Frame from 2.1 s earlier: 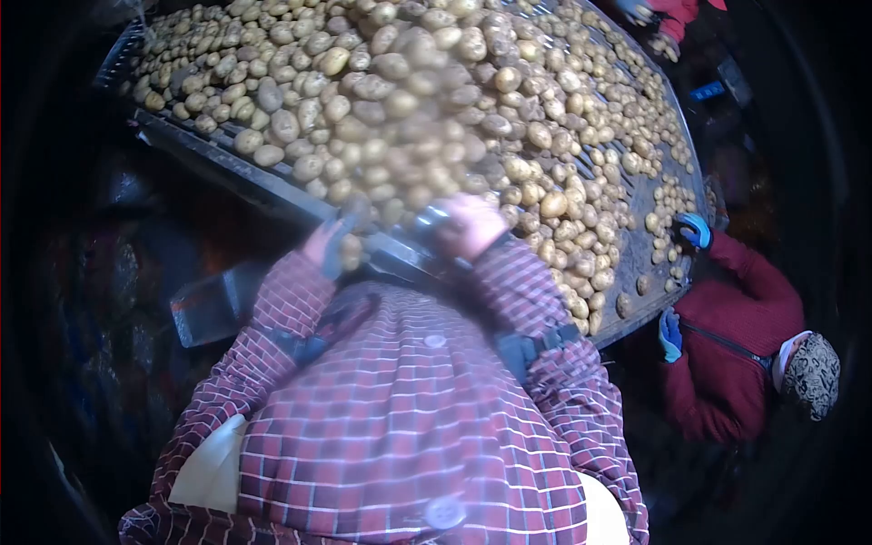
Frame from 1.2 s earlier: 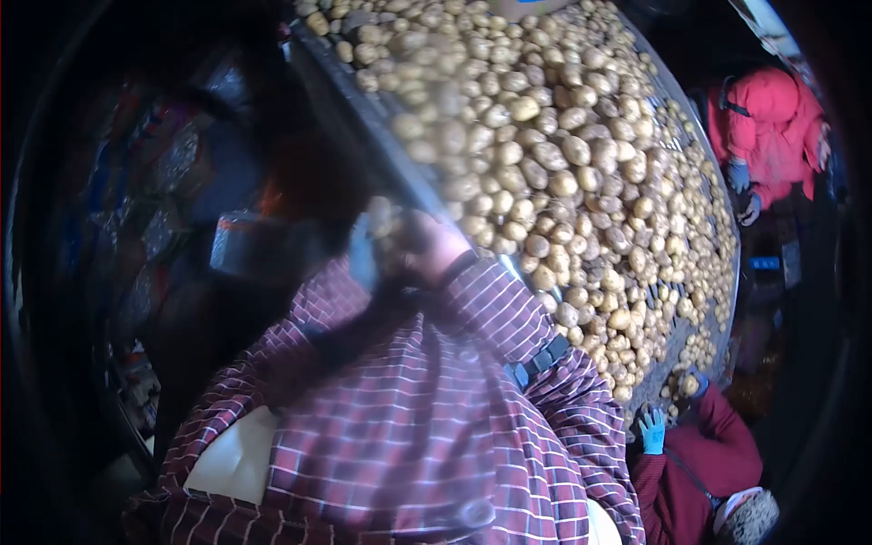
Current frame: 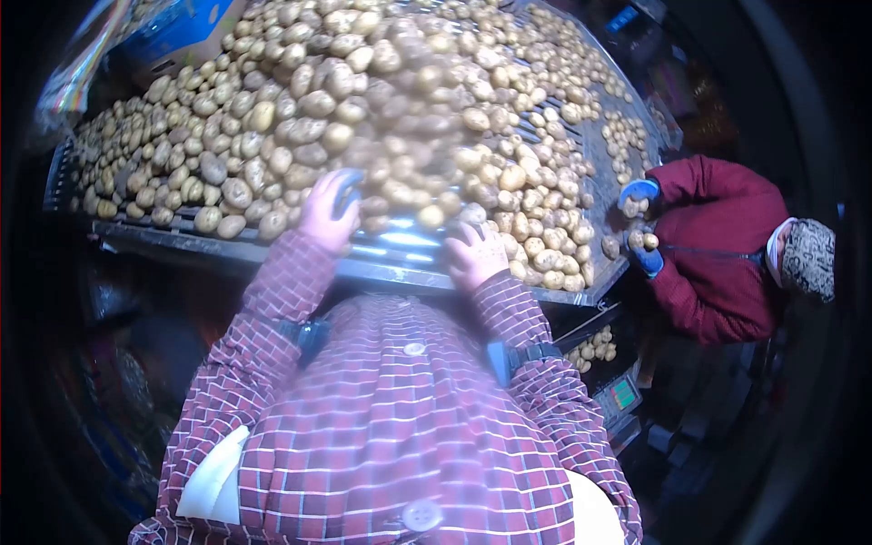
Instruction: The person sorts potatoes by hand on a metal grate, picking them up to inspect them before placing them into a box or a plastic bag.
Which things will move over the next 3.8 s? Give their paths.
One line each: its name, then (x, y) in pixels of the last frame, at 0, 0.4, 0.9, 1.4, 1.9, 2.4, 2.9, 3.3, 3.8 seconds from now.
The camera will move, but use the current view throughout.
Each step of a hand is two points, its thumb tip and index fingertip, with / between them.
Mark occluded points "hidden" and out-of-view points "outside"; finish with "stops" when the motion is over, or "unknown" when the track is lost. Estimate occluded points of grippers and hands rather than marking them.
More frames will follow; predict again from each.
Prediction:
handful of yellow potatoes: hidden hidden hidden hidden (519, 295) (530, 391) hidden hidden hidden
left hand: (354, 194)/(357, 169) (400, 227)/(408, 195) (396, 249)/(396, 228) (402, 193)/(406, 181) (465, 232)/(462, 206) (436, 256)/(449, 235) (422, 256)/(434, 224) (431, 242)/(435, 216) (454, 181)/(457, 169)
right hand: (455, 250)/(450, 238) (496, 214)/(497, 202) (430, 176)/(436, 157) (433, 228)/(431, 203) (541, 290)/(508, 268) (540, 387)/(527, 380) (490, 249)/(504, 216) (511, 194)/(509, 172) (511, 155)/(498, 134)

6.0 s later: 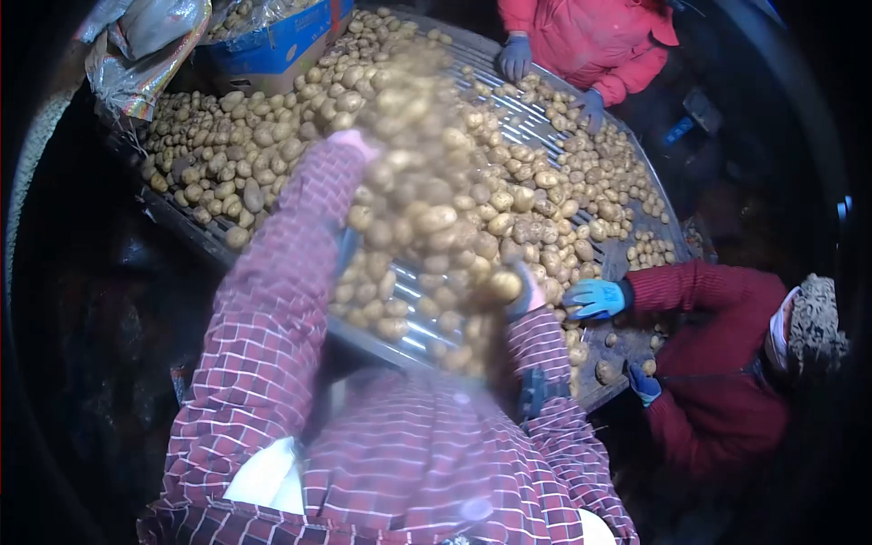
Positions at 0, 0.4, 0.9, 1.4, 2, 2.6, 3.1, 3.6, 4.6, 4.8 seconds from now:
oval yellow potato: (504, 285) (462, 357) (490, 484) (466, 380) (189, 348) hidden hidden hidden hidden hidden
golden potato: hidden (393, 149) (414, 324) (390, 362) (199, 363) hidden hidden hidden hidden hidden
handful of tan potatoes: hidden hidden hidden hidden hidden (442, 231) (269, 328) hidden hidden hidden
left hand: (379, 153)/(354, 136) (383, 176)/(381, 145) (416, 276)/(445, 305) (416, 353)/(441, 345) (184, 348)/(190, 339) (240, 268)/(253, 258) (268, 316)/(286, 298) (199, 338)/(196, 335) (404, 317)/(420, 297) (438, 319)/(469, 286)
right hand: (497, 279)/(501, 260) (461, 328)/(461, 300) (520, 472)/(509, 458) (470, 390)/(473, 374) (425, 335)/(422, 330) (429, 253)/(461, 217) (302, 341)/(309, 308) (337, 287)/(342, 276) (473, 377)/(503, 355) (465, 348)/(485, 315)

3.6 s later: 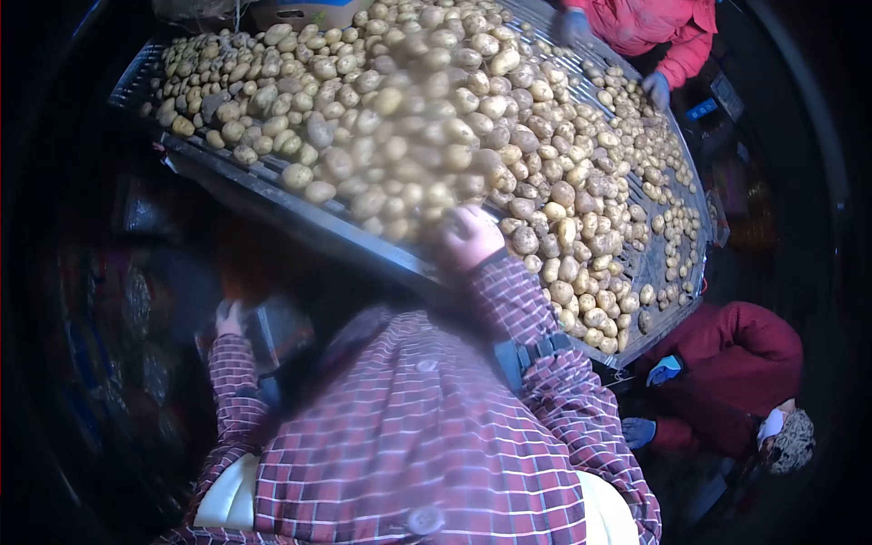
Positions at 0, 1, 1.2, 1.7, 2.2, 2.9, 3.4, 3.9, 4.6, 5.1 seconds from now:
pale oval potato: hidden hidden hidden hidden hidden (630, 248) (543, 272) (524, 270) hidden hidden
pair of oblong potatoes: hidden hidden hidden hidden hidden hidden hidden hidden (636, 260) (624, 293)
left hand: (237, 300)/(230, 297) (504, 261)/(518, 241) (531, 263)/(560, 232) (575, 241)/(601, 206) (595, 185)/(599, 149) (611, 250)/(596, 243) (549, 270)/(547, 265) (532, 250)/(532, 241) (572, 221)/(571, 214) (590, 211)/(583, 198)
right hand: (445, 228)/(448, 216) (561, 319)/(586, 298) (552, 292)/(571, 260) (601, 229)/(613, 206) (598, 258)/(606, 234) (628, 260)/(626, 241) (552, 153)/(557, 137) (603, 207)/(597, 197) (641, 241)/(635, 229) (627, 274)/(622, 266)

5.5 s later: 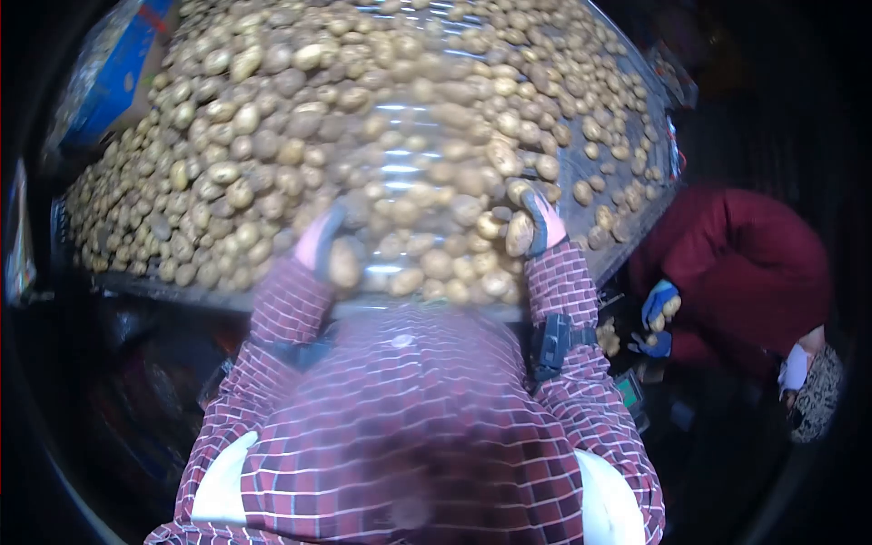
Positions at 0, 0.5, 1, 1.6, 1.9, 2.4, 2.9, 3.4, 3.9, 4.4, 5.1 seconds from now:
pair of oblong potatoes: (519, 228) (281, 270) (183, 372) hidden hidden hidden hidden hidden hidden hidden hidden
large tan potato: (345, 263) (258, 329) (237, 360) (226, 290) (267, 282) (490, 288) (481, 394) (466, 411) (455, 395) hidden hidden
left hand: (340, 212)/(357, 214) (236, 297)/(252, 287) (236, 353)/(229, 343) (209, 309)/(221, 273) (263, 292)/(268, 254) (311, 293)/(315, 265) (430, 291)/(457, 287) (449, 344)/(466, 325) (287, 289)/(294, 276) (278, 306)/(284, 291) (306, 302)/(325, 271)
right hand: (516, 200)/(506, 188) (271, 219)/(255, 240) (170, 346)/(177, 322) (240, 304)/(234, 267) (276, 311)/(277, 252) (491, 292)/(504, 263) (489, 377)/(490, 368) (480, 396)/(474, 363) (479, 373)/(490, 365) (315, 319)/(306, 303) (347, 307)/(360, 258)

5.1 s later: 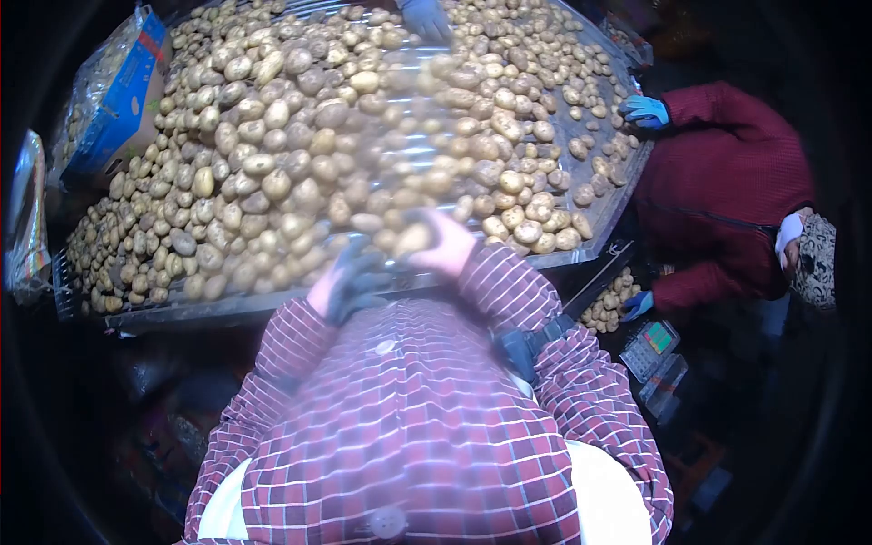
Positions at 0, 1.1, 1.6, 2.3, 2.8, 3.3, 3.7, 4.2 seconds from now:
long yellow potato: hidden hidden hidden (493, 113) (454, 82) (478, 79) stops
left hand: (365, 263)/(373, 240) (451, 81)/(457, 65) (461, 124)/(470, 111) (453, 147)/(454, 152) (469, 95)/(453, 69) (494, 93)/(477, 60) stops
right hand: (406, 261)/(407, 219) (487, 72)/(481, 45) (539, 147)/(536, 120) (490, 117)/(484, 105) (479, 91)/(470, 67) (482, 86)/(480, 58) (474, 77)/(473, 46) (476, 85)/(472, 72)

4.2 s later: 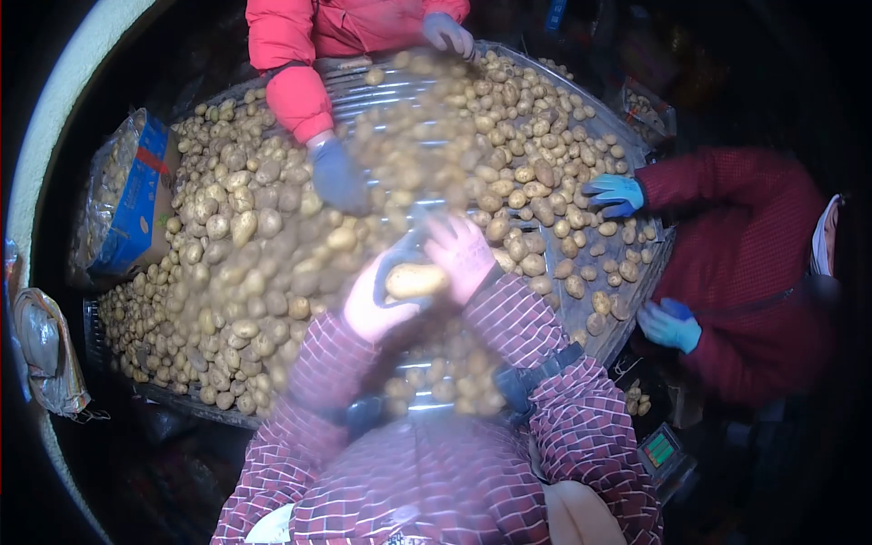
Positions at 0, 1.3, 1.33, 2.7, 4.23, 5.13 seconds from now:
long yellow potato: (416, 281) (356, 360) (358, 359) (323, 438) (341, 453) (247, 502)
pale yellow potato: hidden (352, 277) (352, 277) (325, 394) (475, 473) hidden
left hand: (427, 306)/(420, 255) (362, 368)/(357, 351) (362, 369)/(356, 353) (324, 419)/(307, 375) (346, 441)/(366, 422) (232, 496)/(232, 489)
right hand: (435, 264)/(430, 248) (368, 276)/(365, 259) (365, 261)/(360, 244) (338, 409)/(332, 392) (482, 470)/(479, 459) (497, 351)/(505, 340)

